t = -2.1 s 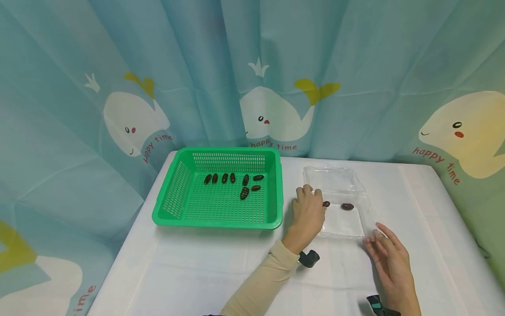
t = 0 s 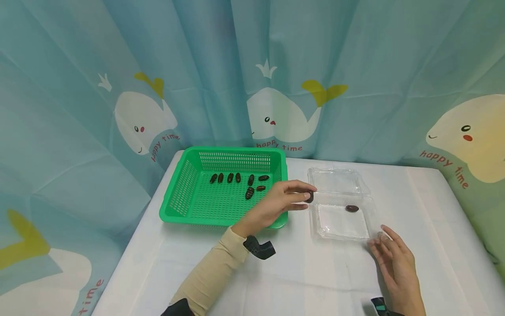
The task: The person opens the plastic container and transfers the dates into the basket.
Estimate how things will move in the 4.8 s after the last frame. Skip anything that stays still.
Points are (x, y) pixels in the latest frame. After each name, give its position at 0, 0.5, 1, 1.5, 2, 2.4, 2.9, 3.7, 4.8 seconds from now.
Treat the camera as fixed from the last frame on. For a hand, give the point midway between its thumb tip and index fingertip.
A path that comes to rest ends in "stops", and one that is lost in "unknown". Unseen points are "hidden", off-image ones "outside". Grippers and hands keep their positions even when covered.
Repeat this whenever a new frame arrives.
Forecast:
dark brown date: (309, 197) (279, 188) (254, 183) (241, 187) (237, 193) stops
left hand: (312, 195) (282, 185) (256, 179) (243, 183) (239, 189) (238, 191) (238, 186) (273, 181) (356, 211)

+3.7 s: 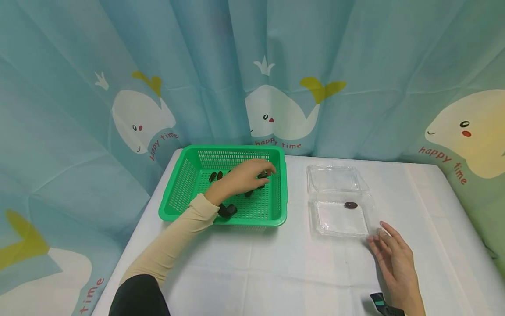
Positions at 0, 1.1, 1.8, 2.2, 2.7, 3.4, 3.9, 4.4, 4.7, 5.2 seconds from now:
dark brown date: (351, 205) (351, 205) hidden hidden hidden hidden (329, 211) (299, 198) (277, 188) (248, 181)
left hand: (272, 179) (355, 208) (358, 217) (357, 217) (350, 218) (349, 215) (333, 214) (305, 202) (282, 191) (247, 180)

